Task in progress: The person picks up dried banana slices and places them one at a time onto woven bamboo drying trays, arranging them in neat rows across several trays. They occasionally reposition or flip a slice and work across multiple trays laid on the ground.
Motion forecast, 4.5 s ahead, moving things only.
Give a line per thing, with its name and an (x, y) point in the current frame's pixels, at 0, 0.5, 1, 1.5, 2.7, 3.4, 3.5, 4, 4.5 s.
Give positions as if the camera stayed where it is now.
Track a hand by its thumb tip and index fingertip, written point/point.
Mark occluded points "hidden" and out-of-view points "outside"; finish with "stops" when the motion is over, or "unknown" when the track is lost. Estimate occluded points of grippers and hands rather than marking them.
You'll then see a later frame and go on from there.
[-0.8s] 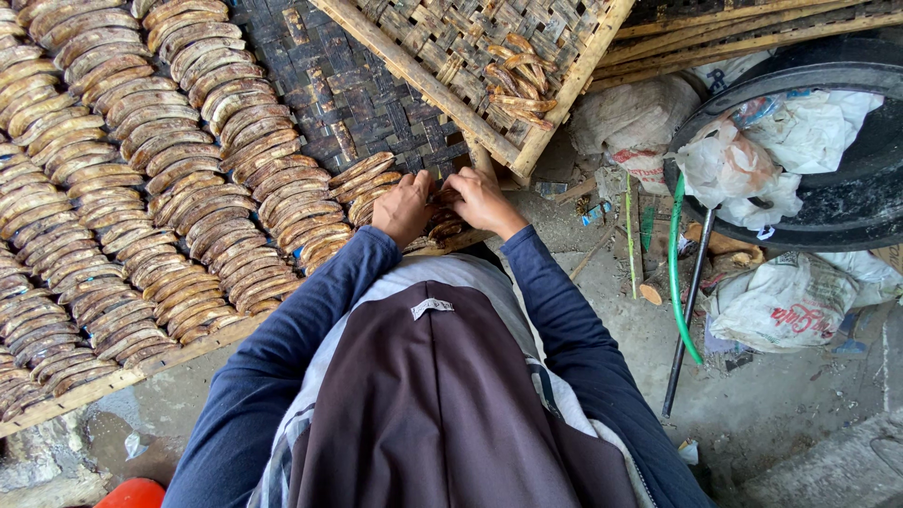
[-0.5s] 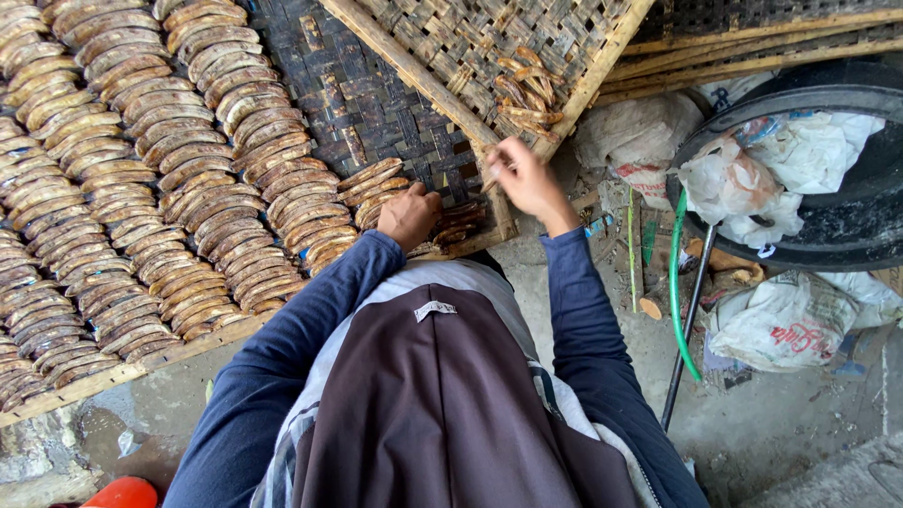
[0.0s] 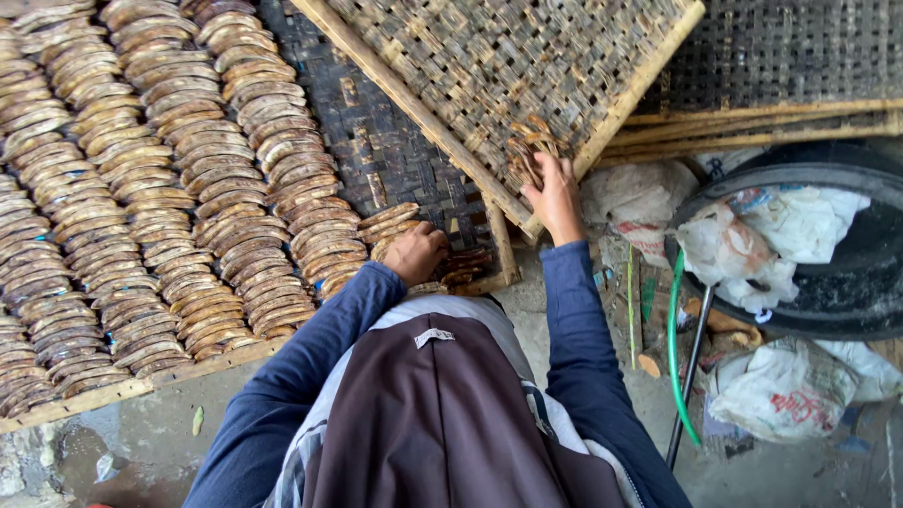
bunch of dark brown dried banana slices: hidden outside outside outside outside outside outside (400, 199) (415, 198)
left hand: (445, 255)/(442, 247) (425, 235)/(423, 220) (349, 259)/(347, 247) (291, 281)/(285, 272) (298, 293)/(293, 284) (303, 289)/(296, 281) (310, 272)/(303, 260) (395, 214)/(398, 204) (403, 226)/(402, 218)
right hand: (526, 186)/(538, 157) (518, 149)/(528, 135) (410, 10)/outside outside outside outside outside (415, 205)/(408, 204) (433, 207)/(432, 190)

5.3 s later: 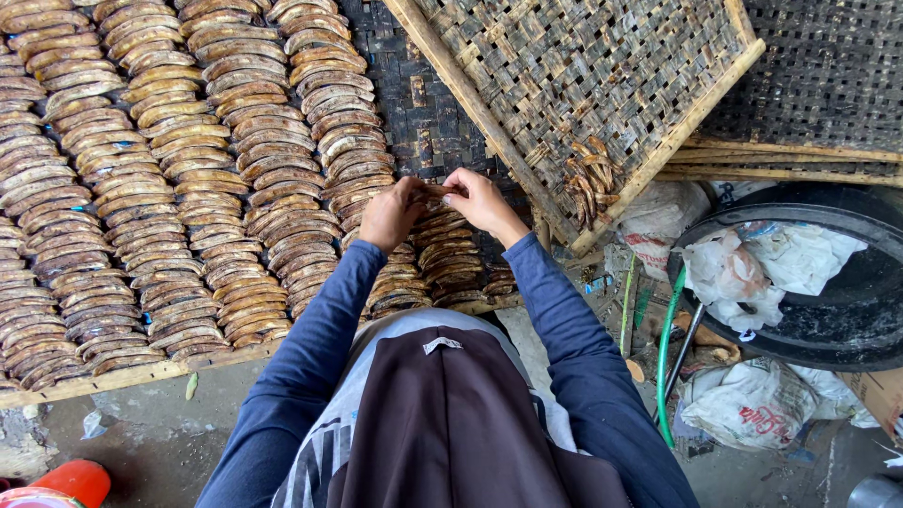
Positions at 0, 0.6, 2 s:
bunch of dark brown dried banana slices: (436, 192) (435, 192) (403, 222)
left hand: (424, 206)/(417, 187) (411, 203)/(410, 201) (297, 254)/(292, 240)
right hand: (446, 199)/(446, 190) (455, 187)/(455, 183) (463, 5)/outside

